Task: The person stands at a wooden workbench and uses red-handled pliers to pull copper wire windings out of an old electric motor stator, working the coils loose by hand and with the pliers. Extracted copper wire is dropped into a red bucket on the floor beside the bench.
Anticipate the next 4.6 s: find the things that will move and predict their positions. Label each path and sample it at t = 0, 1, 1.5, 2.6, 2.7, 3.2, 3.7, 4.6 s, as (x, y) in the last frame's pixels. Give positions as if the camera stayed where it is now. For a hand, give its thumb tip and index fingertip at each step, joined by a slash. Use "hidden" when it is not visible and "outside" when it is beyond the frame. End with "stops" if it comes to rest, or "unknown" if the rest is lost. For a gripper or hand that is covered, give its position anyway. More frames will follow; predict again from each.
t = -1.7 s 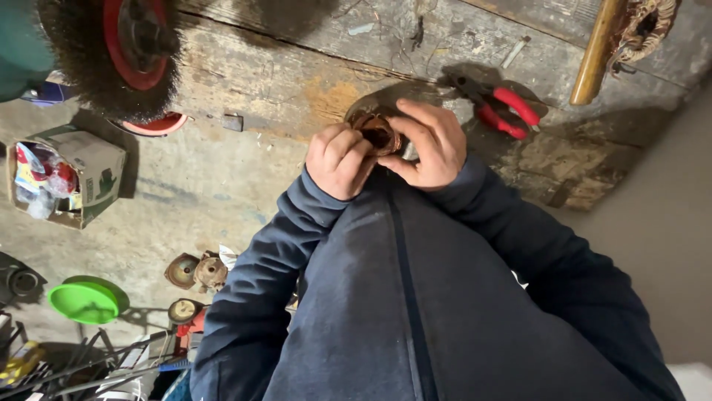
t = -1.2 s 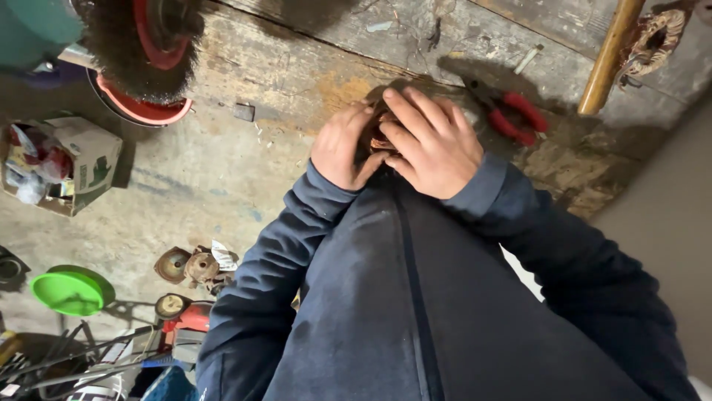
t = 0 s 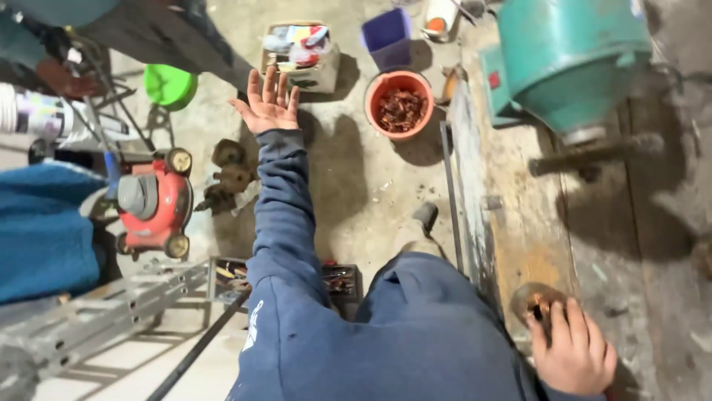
small motor stator with copper windings: (536, 307) (541, 312) (534, 311) (562, 330) (567, 332) (565, 330) (564, 329) (557, 311)
red-handled pliers: (522, 360) (522, 360) (522, 360) (522, 360) (522, 360) (524, 341) (519, 329) (502, 347)
left hand: (227, 99)/(255, 70) (293, 120)/(291, 117) (322, 110)/(304, 104) (528, 329)/(583, 322) (532, 333)/(579, 325) (536, 335)/(579, 323) (537, 343)/(577, 325) (533, 323)/(551, 310)
right hand: (534, 315)/(558, 305) (534, 317)/(561, 308) (531, 314)/(561, 309) (562, 361)/(605, 366) (581, 381)/(619, 387) outside outside outside/(578, 385)

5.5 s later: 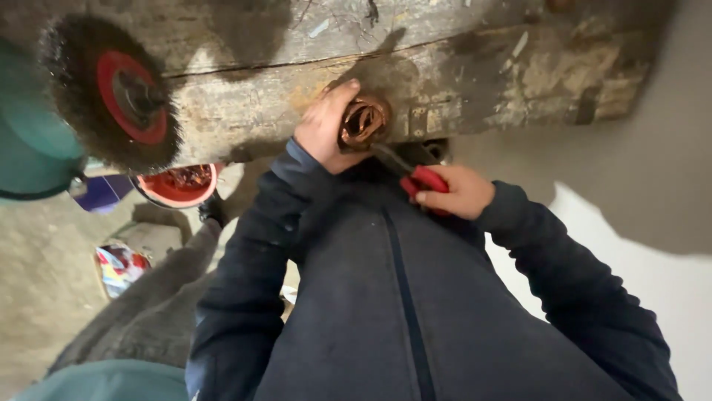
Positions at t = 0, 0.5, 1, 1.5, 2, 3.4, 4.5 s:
small motor stator with copper windings: (363, 121) (368, 122) (364, 137) (376, 130) (372, 142) (326, 165) hidden
red-handled pliers: (412, 177) (401, 155) (399, 168) (407, 166) (401, 172) (365, 132) (365, 132)
left hand: (370, 148)/(354, 85) (371, 158)/(365, 80) (362, 166)/(384, 102) (366, 162)/(391, 86) (359, 170)/(400, 118) (355, 170)/(295, 142) (370, 142)/(333, 105)
right hand: (421, 199)/(411, 186) (402, 175)/(396, 165) (389, 188)/(398, 148) (379, 175)/(404, 150) (366, 182)/(394, 158) (339, 197)/(332, 181) (354, 143)/(371, 163)

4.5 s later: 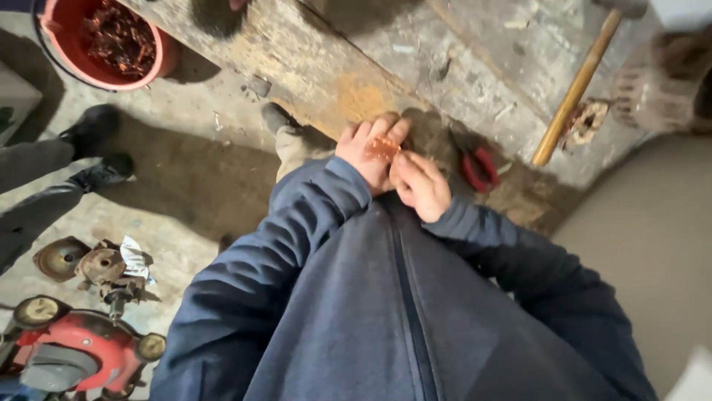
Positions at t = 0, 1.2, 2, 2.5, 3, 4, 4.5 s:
small motor stator with copper windings: hidden hidden (397, 160) (400, 160) (396, 156) (386, 146) (387, 147)
red-handled pliers: (475, 162) (465, 178) (439, 205) (442, 189) (430, 187) (409, 193) (408, 198)
bundle of copper wire: (383, 148) (393, 163) (402, 106) (403, 108) (405, 120) (397, 131) (402, 130)
left hand: (402, 166)/(407, 119) (391, 180)/(403, 159) (412, 137)/(402, 146) (413, 139)/(408, 146) (413, 158)/(413, 131) (391, 159)/(395, 119) (392, 158)/(400, 120)
right hand: (401, 158)/(399, 181) (441, 193)/(470, 167) (411, 224)/(409, 204) (435, 179)/(458, 146) (430, 190)/(439, 173) (418, 220)/(387, 210) (417, 226)/(390, 205)

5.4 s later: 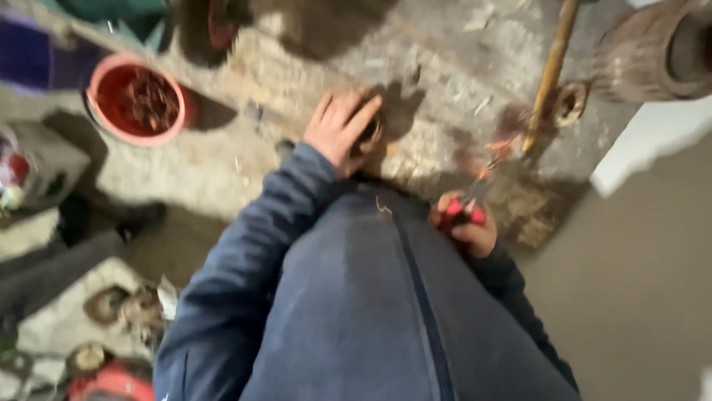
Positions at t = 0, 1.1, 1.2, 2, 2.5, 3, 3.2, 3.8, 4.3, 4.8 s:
small motor stator with copper windings: (366, 130) (394, 109) stops
red-handled pliers: (467, 207) (429, 201) (456, 190) (508, 126) stops
bundle of copper wire: (493, 153) (388, 126) (382, 126) (394, 174) (410, 161) (374, 188) (347, 168) (353, 166) (342, 168) (322, 159)
left hand: (367, 153)/(377, 98) (409, 134)/(410, 115) (406, 132)/(407, 113) (422, 170)/(428, 139) (431, 185)/(405, 110) (390, 214)/(401, 197) (369, 183)/(376, 166) (343, 178)/(333, 172) (333, 178)/(319, 140) (312, 180)/(288, 125)
right hand: (458, 236)/(445, 206) (430, 228)/(418, 198) (446, 210)/(444, 188) (415, 185)/(439, 112) (402, 167)/(412, 154) (372, 205)/(351, 185) (354, 222)/(321, 169) (331, 169)/(319, 160) (329, 174)/(327, 170) (289, 159)/(281, 149)

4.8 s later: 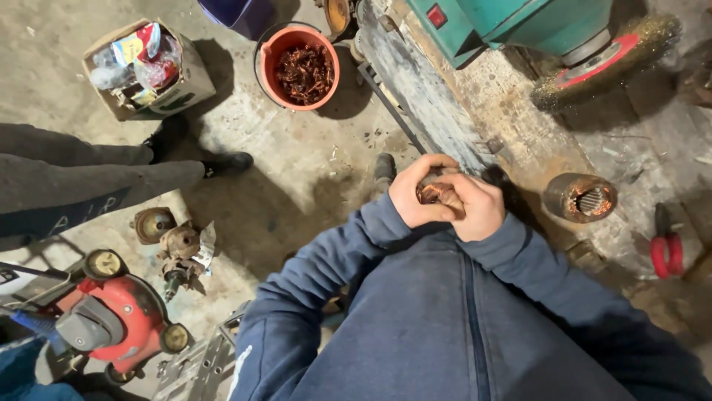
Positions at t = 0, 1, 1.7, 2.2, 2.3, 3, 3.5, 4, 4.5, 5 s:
small motor stator with copper windings: (582, 198) (582, 198) (582, 198) (547, 204) (560, 207) (558, 204) (561, 215) (565, 221) (552, 224) (548, 229)
red-handled pliers: (665, 244) (665, 244) (628, 240) (674, 261) (628, 259) (585, 253) (576, 267) (564, 273) (568, 272) (532, 260)
bundle of copper wire: (436, 195) (257, 64) hidden hidden hidden hidden hidden hidden hidden hidden
left hand: (454, 216)/(451, 163) (229, 62)/(216, 60) (499, 225)/(503, 170) (477, 220)/(531, 173) (479, 223)/(541, 180) (501, 223)/(533, 171) (495, 229)/(545, 193) (494, 231)/(551, 190) (487, 225)/(542, 190) (473, 220)/(525, 209)
right hand: (440, 190)/(438, 180) (462, 221)/(463, 206) (573, 250)/(623, 230) (611, 266)/(589, 239) (565, 267)/(559, 243) (527, 273)/(528, 244) (515, 287)/(515, 258) (502, 282)/(504, 263) (504, 268)/(510, 264) (462, 257)/(470, 240)

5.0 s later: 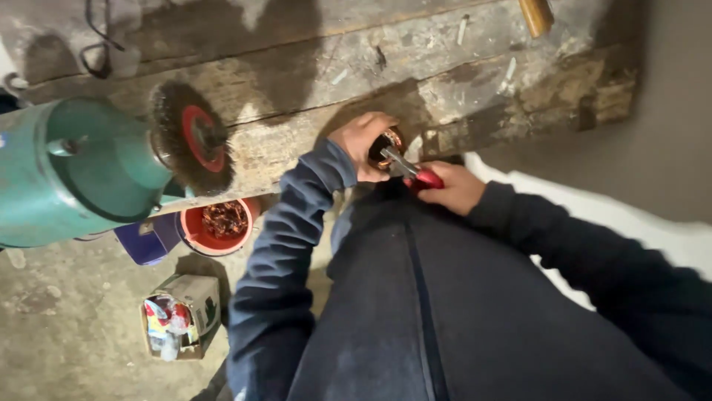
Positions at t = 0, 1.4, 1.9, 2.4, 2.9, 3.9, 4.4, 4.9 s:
small motor stator with copper windings: (384, 148) (391, 132) (390, 134) (396, 136) (399, 134) (398, 128) (395, 128) (389, 139)
red-handled pliers: (415, 172) (414, 167) (415, 179) (423, 184) (433, 165) (440, 153) (436, 157) (488, 205)
bundle of copper wire: hidden hidden hidden hidden hidden hidden (411, 142) (463, 175)
left hand: (384, 178)/(397, 120) (393, 152)/(390, 101) (400, 151)/(387, 105) (402, 159)/(394, 107) (413, 155)/(385, 105) (416, 154)/(387, 107) (412, 157)/(385, 108) (407, 152)/(381, 106)
right hand: (421, 201)/(413, 180) (407, 188)/(416, 157) (434, 203)/(404, 194) (441, 179)/(403, 194) (433, 184)/(451, 135) (459, 181)/(438, 164) (460, 192)/(433, 177) (498, 200)/(485, 174)

